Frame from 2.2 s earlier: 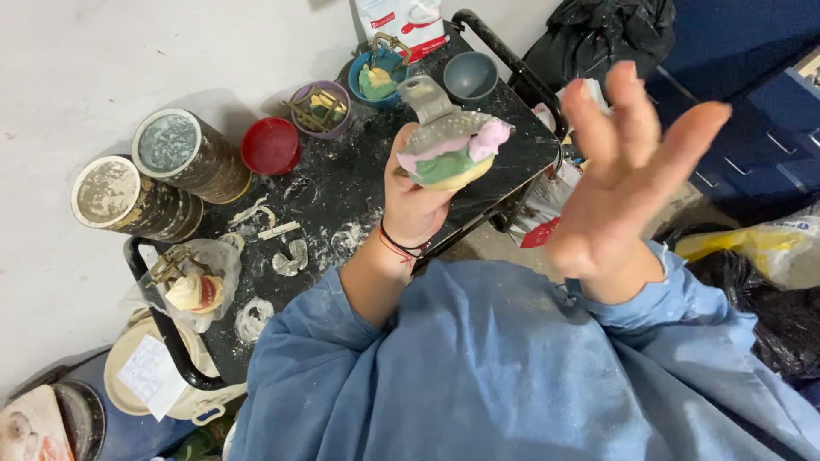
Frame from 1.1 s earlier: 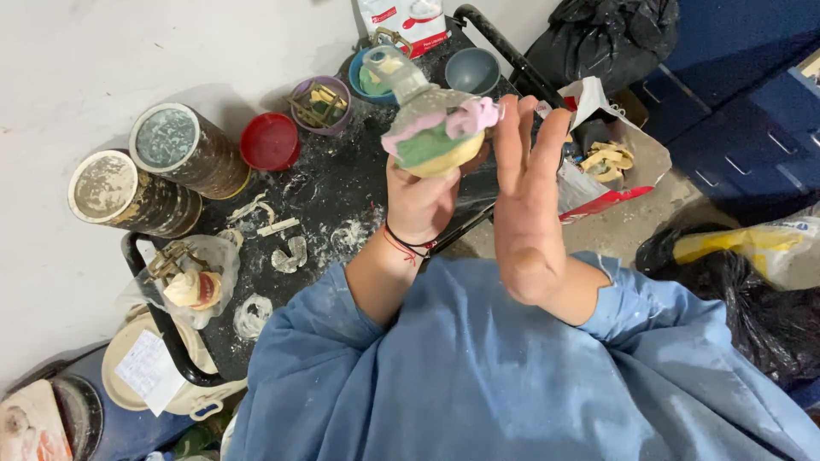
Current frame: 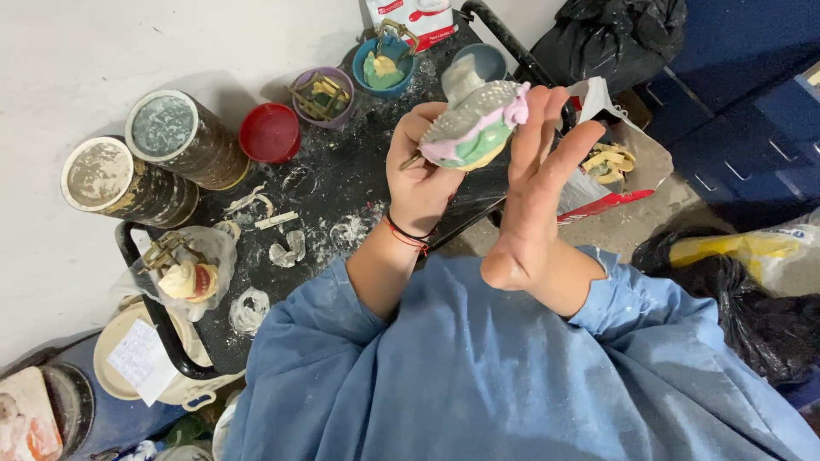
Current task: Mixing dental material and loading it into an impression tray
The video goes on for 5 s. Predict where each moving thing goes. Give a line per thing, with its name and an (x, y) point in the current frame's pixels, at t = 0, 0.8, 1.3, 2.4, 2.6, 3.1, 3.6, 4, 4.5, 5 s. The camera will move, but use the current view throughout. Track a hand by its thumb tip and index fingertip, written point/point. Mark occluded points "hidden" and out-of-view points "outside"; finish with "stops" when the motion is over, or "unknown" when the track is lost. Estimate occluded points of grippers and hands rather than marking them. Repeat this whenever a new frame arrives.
metal impression tray with pink paste on a mounted dental cast: (474, 125) (468, 139) (449, 140) (472, 130) (448, 122) (438, 113) (507, 191) (503, 210) (501, 248) (495, 243)
left hand: (471, 150)/(444, 147) (457, 159)/(432, 159) (452, 163)/(420, 156) (439, 143)/(405, 170) (430, 142)/(400, 164) (440, 149)/(414, 135) (455, 179)/(425, 190) (452, 204)/(421, 228) (470, 222)/(466, 216) (453, 207)/(448, 201)
right hand: (498, 279)/(571, 123) (465, 270)/(557, 176) (526, 274)/(639, 134) (474, 274)/(570, 142) (484, 271)/(526, 144) (496, 277)/(524, 156) (613, 124)/(655, 55) (621, 188)/(587, 150) (550, 300)/(561, 258) (543, 282)/(487, 220)

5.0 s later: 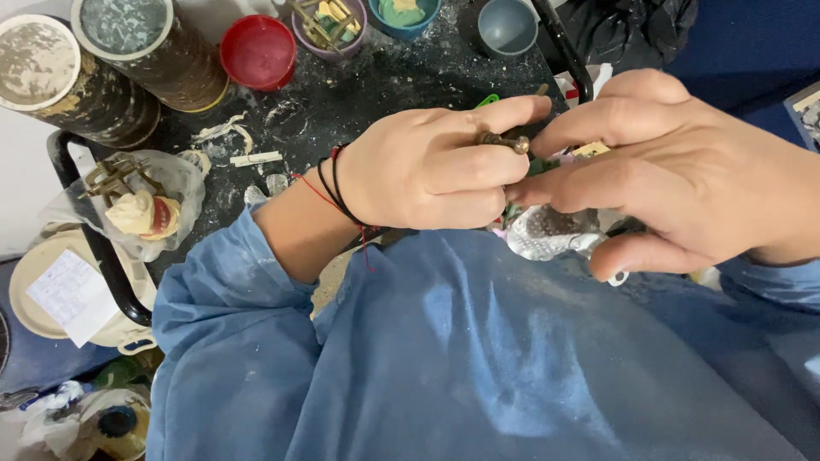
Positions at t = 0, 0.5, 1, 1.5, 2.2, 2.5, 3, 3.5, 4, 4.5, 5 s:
metal impression tray with pink paste on a mounted dental cast: (548, 223) (547, 220) (575, 246) (575, 225) (433, 82) (435, 80) (417, 84) (423, 107) (561, 200) (579, 204) (565, 187)
left hand: (501, 175)/(508, 168) (503, 172)/(465, 193) (509, 196)/(524, 213) (501, 194)/(476, 210) (473, 142)/(463, 80) (464, 151)/(475, 105) (458, 149)/(471, 108) (443, 154)/(457, 87) (500, 156)/(529, 160) (549, 216)/(540, 186) (546, 194)/(522, 197)
right hand: (606, 273)/(548, 196) (625, 265)/(622, 205) (765, 176)/(638, 55) (792, 120)/(718, 1) (664, 171)/(663, 116) (553, 243)/(673, 153) (539, 236)/(563, 123) (629, 255)/(712, 113) outside outside (761, 258)/(782, 79)

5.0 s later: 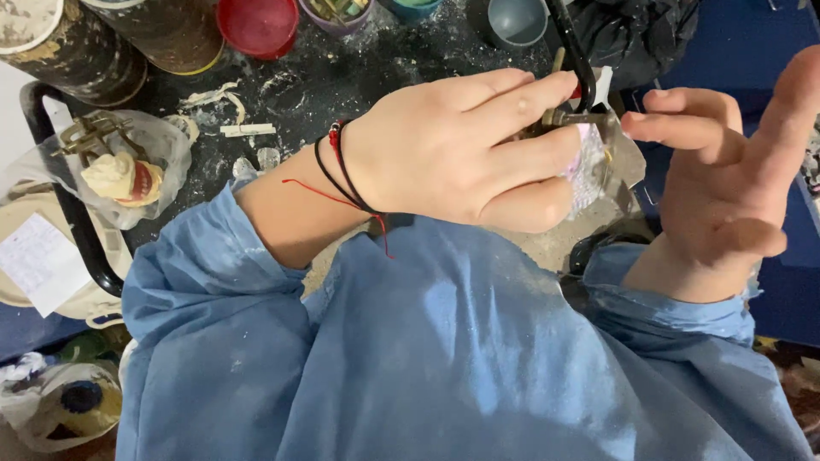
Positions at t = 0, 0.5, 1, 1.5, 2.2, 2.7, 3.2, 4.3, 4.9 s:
metal impression tray with pink paste on a mounted dental cast: (588, 164) (596, 154) (595, 118) (588, 89) (558, 58) (564, 72) (539, 59) (561, 47) (565, 81)
left hand: (567, 170)/(542, 173) (578, 134)/(565, 146) (536, 85)/(570, 83) (492, 74)/(547, 52) (521, 87)/(471, 98) (521, 104)/(477, 120) (504, 88)/(459, 113) (482, 78)/(457, 118) (507, 98)/(464, 134)
right hand: (764, 255)/(804, 75) (689, 290)/(792, 101) (592, 262)/(679, 97) (585, 251)/(587, 136) (737, 286)/(774, 109) (535, 242)/(689, 125) (604, 242)/(796, 123) (479, 209)/(498, 138) (496, 218)/(558, 180)

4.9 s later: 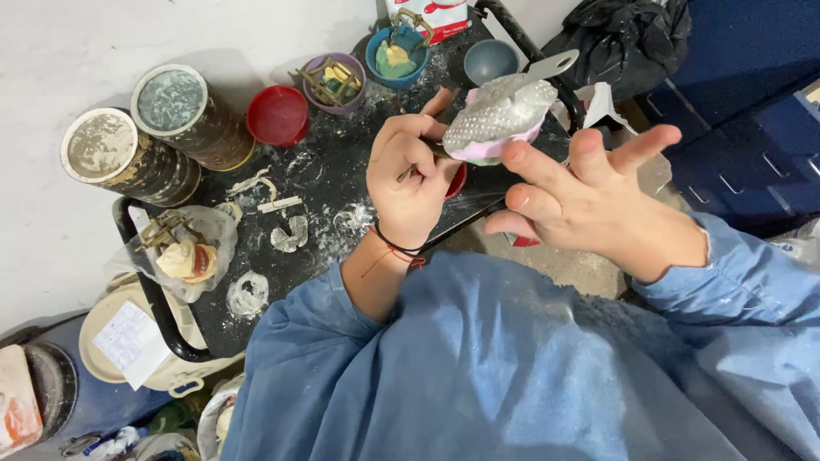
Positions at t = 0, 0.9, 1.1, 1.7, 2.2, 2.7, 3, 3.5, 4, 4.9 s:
metal impression tray with pink paste on a mounted dental cast: (498, 120) (492, 138) (492, 143) (485, 147) (479, 145) (352, 124) (344, 141) (418, 117) (455, 112) (450, 111)
red mixing bowl with paste residue: (455, 179) (455, 179) (455, 179) (455, 179) (455, 179) (455, 179) (455, 179) (452, 176) (492, 156) (490, 159)
left hand: (456, 143)/(426, 179) (459, 157)/(428, 182) (462, 160)/(430, 184) (463, 163)/(425, 184) (458, 166)/(421, 187) (332, 163)/(314, 188) (325, 166)/(310, 188) (393, 143)/(399, 141) (435, 132)/(438, 133) (425, 155)/(433, 141)
right hand: (487, 244)/(521, 201) (488, 251)/(536, 232) (494, 258)/(542, 225) (504, 283)/(575, 231) (488, 281)/(559, 207) (522, 186)/(537, 134) (464, 212)/(458, 166) (493, 208)/(472, 189) (515, 204)/(498, 193) (532, 202)/(547, 167)

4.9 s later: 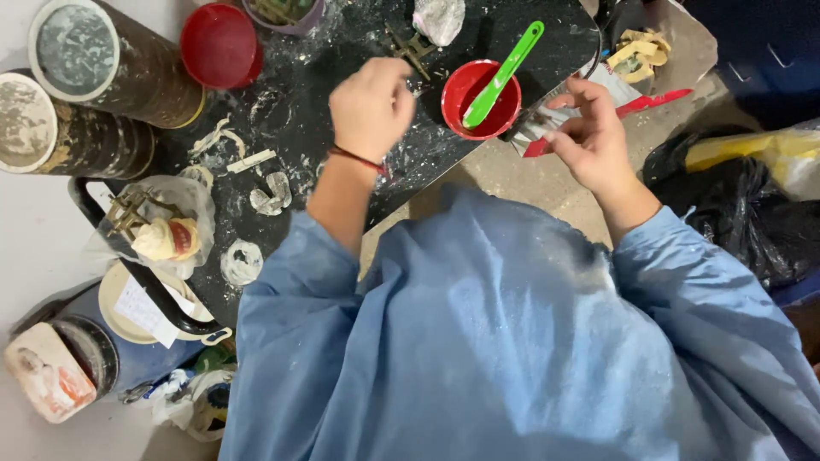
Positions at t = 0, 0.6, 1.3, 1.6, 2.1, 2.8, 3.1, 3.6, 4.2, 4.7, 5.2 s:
red mixing bowl with paste residue: (480, 99) (480, 99) (486, 106) (471, 101) (490, 98) (490, 94) (495, 99) (486, 98) (487, 91) (471, 99) (514, 80)
green plastic spatula: (504, 74) (504, 74) (500, 98) (511, 101) (505, 121) (504, 114) (526, 117) (534, 95) (567, 119) (530, 49) (586, 20)
left hand: (408, 90)/(416, 69) (509, 135)/(510, 50) (475, 155)/(491, 52) (467, 165)/(412, 59) (499, 125)/(499, 49) (503, 131)/(507, 39) (504, 115)/(506, 38) (521, 145)/(505, 43) (507, 116)/(501, 32) (455, 141)/(422, 91) (457, 74)/(473, 41)
right hand: (544, 135)/(564, 87) (560, 153)/(545, 129) (530, 83)/(510, 55) (536, 118)/(538, 118) (547, 149)/(523, 117) (516, 108)/(534, 128) (549, 114)/(564, 144) (553, 116)/(550, 89) (608, 138)/(591, 116) (525, 81)/(516, 83) (571, 73)/(565, 53)

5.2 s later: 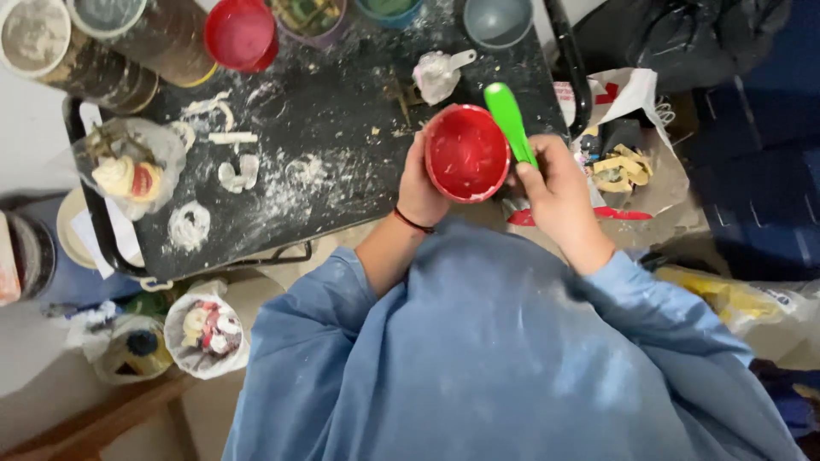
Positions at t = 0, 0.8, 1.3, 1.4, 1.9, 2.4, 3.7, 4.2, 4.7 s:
red mixing bowl with paste residue: (466, 152) (532, 188) (633, 176) (666, 179) (781, 213) outside outside outside outside
green plastic spatula: (514, 128) (530, 182) (623, 196) (678, 196) (800, 260) (813, 243) (778, 156) (793, 156) (804, 145)
left hand: (421, 130)/(446, 108) (530, 148)/(565, 152) (617, 152)/(660, 123) (639, 129)/(695, 123) (769, 129)/(813, 160) outside outside outside outside
right hand: (517, 164)/(518, 146) (571, 175)/(557, 166) (665, 249)/(659, 220) (707, 248)/(714, 213) outside outside (800, 193)/(809, 177) outside (795, 183)/(803, 166)

